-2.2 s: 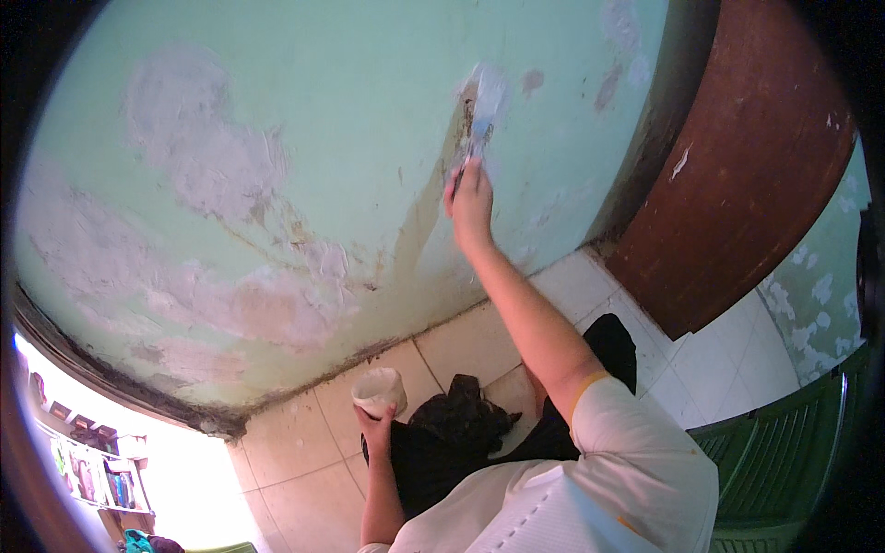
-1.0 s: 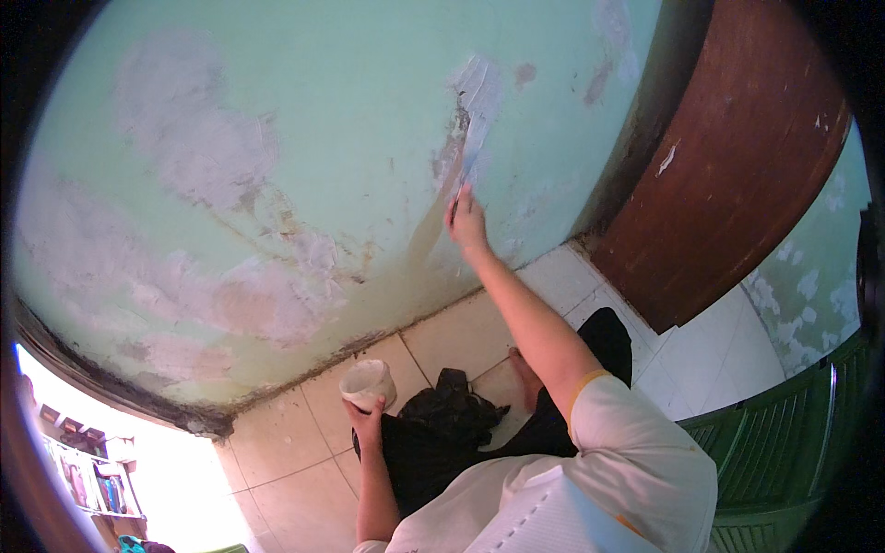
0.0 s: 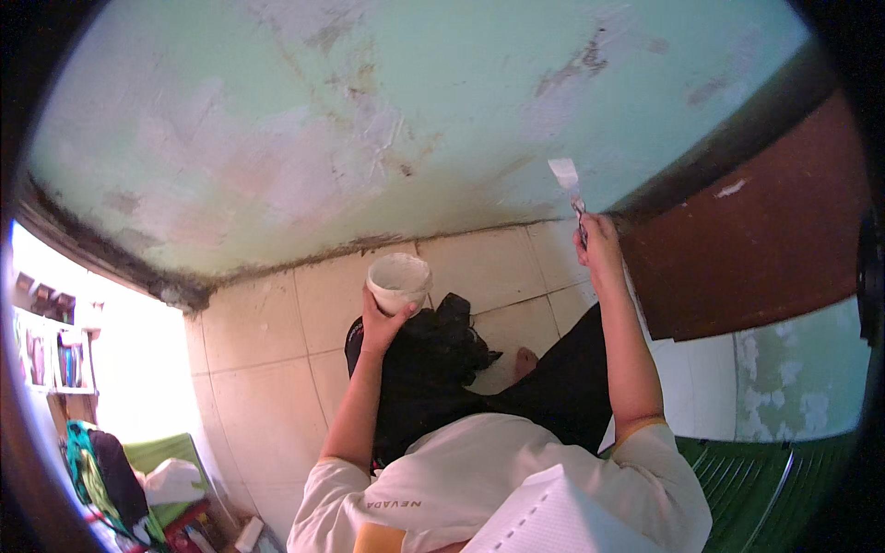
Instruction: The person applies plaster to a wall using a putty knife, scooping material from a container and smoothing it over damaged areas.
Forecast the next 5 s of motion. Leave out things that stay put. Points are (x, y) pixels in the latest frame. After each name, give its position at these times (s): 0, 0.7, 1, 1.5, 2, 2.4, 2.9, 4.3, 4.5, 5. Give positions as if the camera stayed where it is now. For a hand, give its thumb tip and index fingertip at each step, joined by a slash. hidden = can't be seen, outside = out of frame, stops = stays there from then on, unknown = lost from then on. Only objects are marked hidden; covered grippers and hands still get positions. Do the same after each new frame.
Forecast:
putty knife with dark handle: (575, 199) (423, 175) (419, 152) (408, 138) (430, 139) (471, 157) (456, 167) (422, 197) (404, 199) (454, 193)
white plastic plaster tub: (398, 282) (221, 177) (196, 184) (160, 226) (139, 250) (168, 234) (177, 239) hidden hidden hidden
left hand: (415, 306)/(380, 277) (269, 198)/(194, 203) (214, 172)/(158, 173) (182, 216)/(137, 225) (157, 251)/(116, 254) (169, 225)/(126, 223) (163, 226)/(132, 213) (227, 205)/(172, 190) (231, 206)/(177, 187) (219, 214)/(164, 197)
right hand: (584, 215)/(577, 221) (455, 193)/(452, 181) (449, 165)/(451, 155) (443, 157)/(444, 146) (460, 164)/(461, 153) (487, 181)/(489, 171) (483, 188)/(484, 177) (446, 211)/(445, 197) (432, 210)/(431, 196) (482, 204)/(481, 192)

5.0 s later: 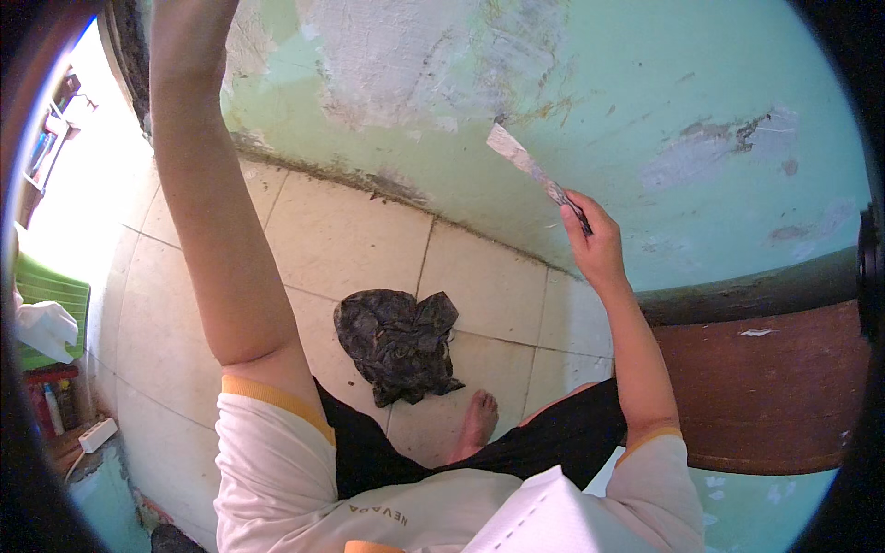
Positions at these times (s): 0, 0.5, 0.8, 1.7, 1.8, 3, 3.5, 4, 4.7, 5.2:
putty knife with dark handle: (542, 177) (560, 174) (551, 163) (647, 164) (643, 176) (599, 191) (620, 200) (628, 215) (615, 199) (635, 161)
white plastic plaster tub: hidden hidden hidden (493, 78) (498, 83) (513, 106) (547, 141) (565, 169) (570, 164) (475, 54)
right hand: (568, 207)/(571, 194) (581, 201)/(582, 193) (576, 193)/(579, 185) (684, 222)/(690, 212) (673, 226)/(684, 216) (637, 233)/(608, 216) (656, 236)/(639, 224) (657, 246)/(642, 229) (657, 221)/(641, 205) (677, 211)/(656, 196)

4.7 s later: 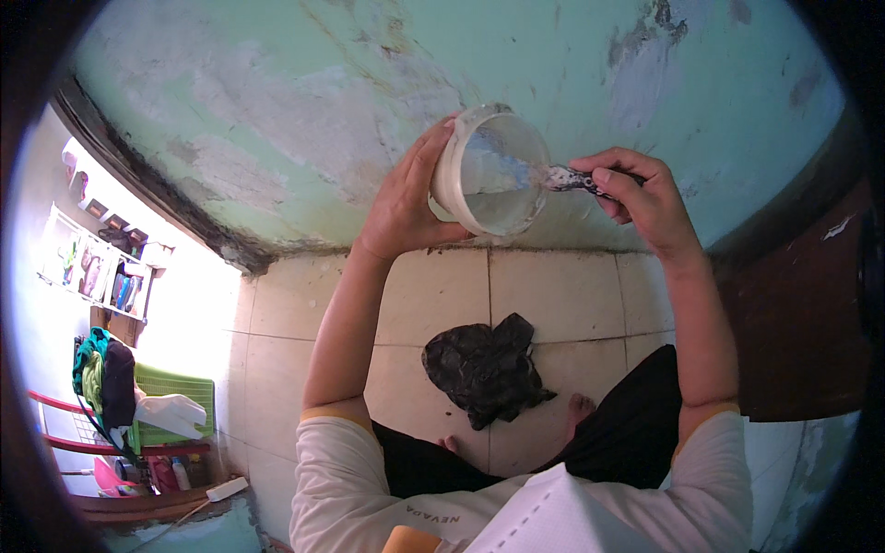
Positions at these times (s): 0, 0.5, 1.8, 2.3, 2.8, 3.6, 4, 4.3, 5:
putty knife with dark handle: (545, 177) (564, 127) (562, 151) (564, 151) (559, 158) (510, 153) (529, 167) (540, 155) (571, 145)
white plastic plaster tub: (489, 171) (390, 129) (246, 142) (259, 142) (261, 141) (255, 142) (249, 152) (251, 151) (255, 157)
left hand: (478, 221)/(454, 123) (402, 175)/(343, 115) (280, 153)/(223, 138) (284, 152)/(230, 131) (255, 166)/(221, 136) (276, 151)/(231, 134) (270, 151)/(220, 135) (276, 150)/(227, 134) (284, 144)/(228, 114)
right hand: (599, 172)/(578, 167) (632, 147)/(606, 145) (598, 150)/(588, 157) (602, 151)/(587, 158) (595, 153)/(584, 158) (557, 143)/(547, 151) (573, 154)/(562, 163) (586, 148)/(574, 153) (611, 140)/(598, 146)

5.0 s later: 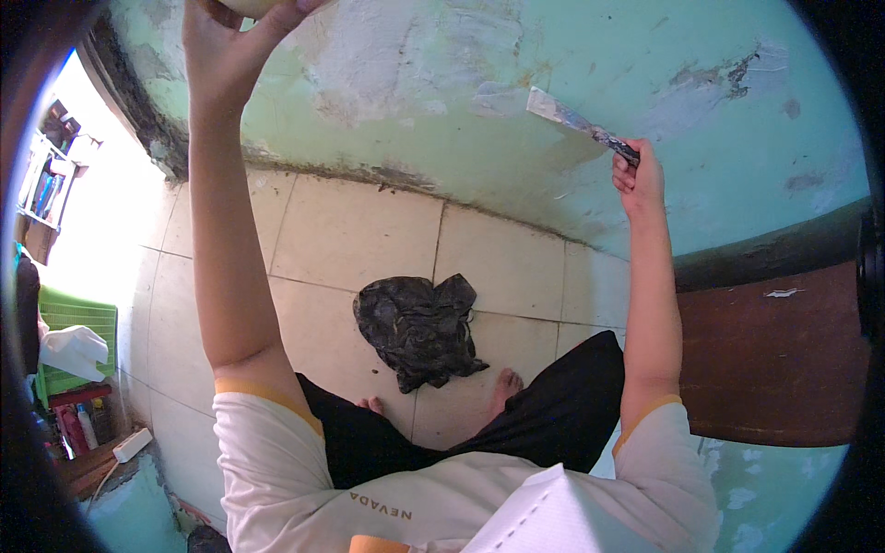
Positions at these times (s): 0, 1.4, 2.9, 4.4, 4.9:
putty knife with dark handle: (585, 127) (551, 114) (491, 216) (634, 199) (617, 175)
white plastic plaster tub: (256, 6) hidden hidden outside outside
right hand: (626, 139)/(611, 139) (609, 122)/(594, 125) (504, 226)/(506, 220) (650, 210)/(647, 210) (651, 194)/(639, 194)

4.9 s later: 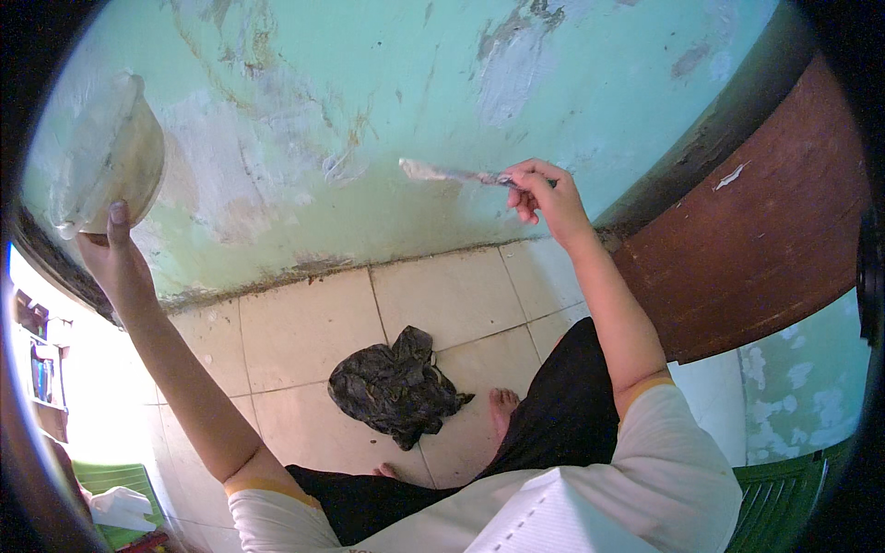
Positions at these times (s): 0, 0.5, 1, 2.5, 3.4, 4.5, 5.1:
putty knife with dark handle: (477, 177) (544, 150) (567, 81) (478, 210) (475, 278) (451, 313) (422, 269)
white plastic plaster tub: (108, 155) (123, 153) (127, 148) (332, 172) (381, 274) (347, 309) (366, 309)
left hand: (116, 204)/(93, 195) (132, 200)/(105, 193) (141, 194)/(110, 184) (346, 240)/(271, 130) (344, 350)/(373, 197) (254, 328)/(353, 236) (301, 317)/(368, 238)
right hand: (519, 176)/(509, 182) (584, 148)/(575, 155) (610, 63)/(601, 72) (566, 225)/(551, 204) (537, 273)/(530, 259) (527, 312)/(509, 292) (477, 274)/(467, 253)

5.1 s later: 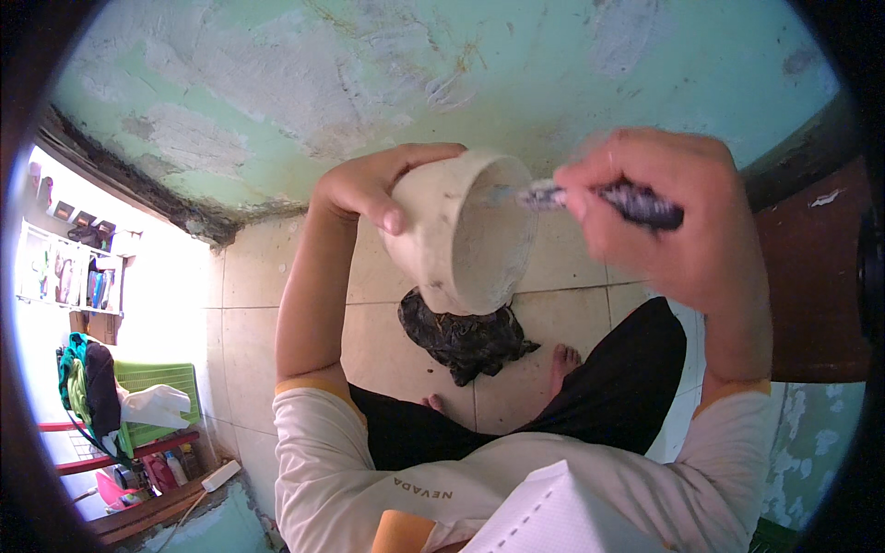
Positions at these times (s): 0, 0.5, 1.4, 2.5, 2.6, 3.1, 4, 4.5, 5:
putty knife with dark handle: (532, 196) (535, 225) (542, 153) (546, 124) (547, 122) (559, 139) (674, 91) (682, 42) (668, 45)
white plastic plaster tub: (459, 232) (435, 209) (450, 208) (451, 212) (451, 213) (472, 217) (347, 134) (307, 135) (304, 134)
left hand: (391, 228)/(471, 162) (346, 160)/(423, 131) (387, 140)/(444, 125) (419, 142)/(468, 141) (423, 141)/(470, 142) (451, 135)/(490, 143) (296, 115)/(351, 97) (240, 138)/(260, 103) (240, 136)/(254, 99)
right hand: (589, 214)/(583, 189) (605, 250)/(585, 218) (613, 134)/(593, 119) (619, 118)/(581, 103) (621, 115)/(580, 100) (647, 136)/(616, 118) (708, 142)/(698, 125) (705, 85)/(696, 91) (694, 84)/(687, 84)

